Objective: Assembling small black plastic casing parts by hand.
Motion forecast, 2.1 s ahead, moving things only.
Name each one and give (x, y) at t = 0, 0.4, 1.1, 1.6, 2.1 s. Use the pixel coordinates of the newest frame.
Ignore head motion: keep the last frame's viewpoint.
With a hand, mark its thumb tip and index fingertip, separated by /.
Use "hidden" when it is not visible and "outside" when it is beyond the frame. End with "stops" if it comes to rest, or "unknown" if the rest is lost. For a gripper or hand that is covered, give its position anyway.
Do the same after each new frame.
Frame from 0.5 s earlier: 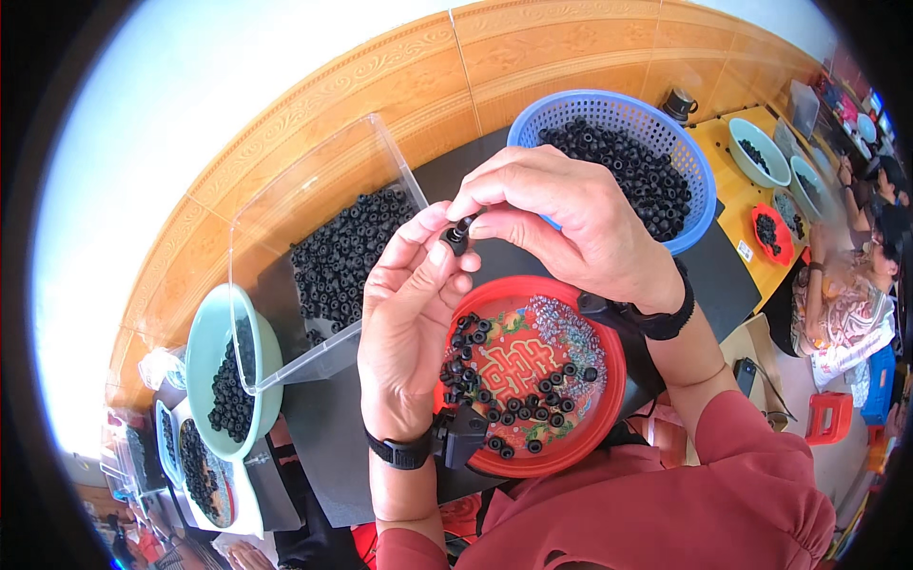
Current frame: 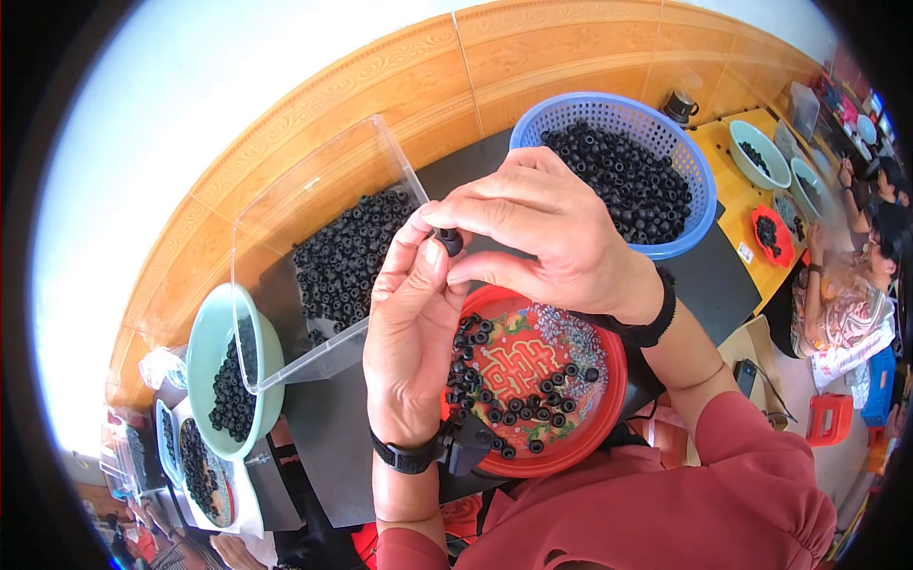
left hand: (428, 248)/(431, 207) (427, 245)/(455, 208) (435, 240)/(468, 218) (433, 246)/(470, 221) (430, 241)/(478, 239)

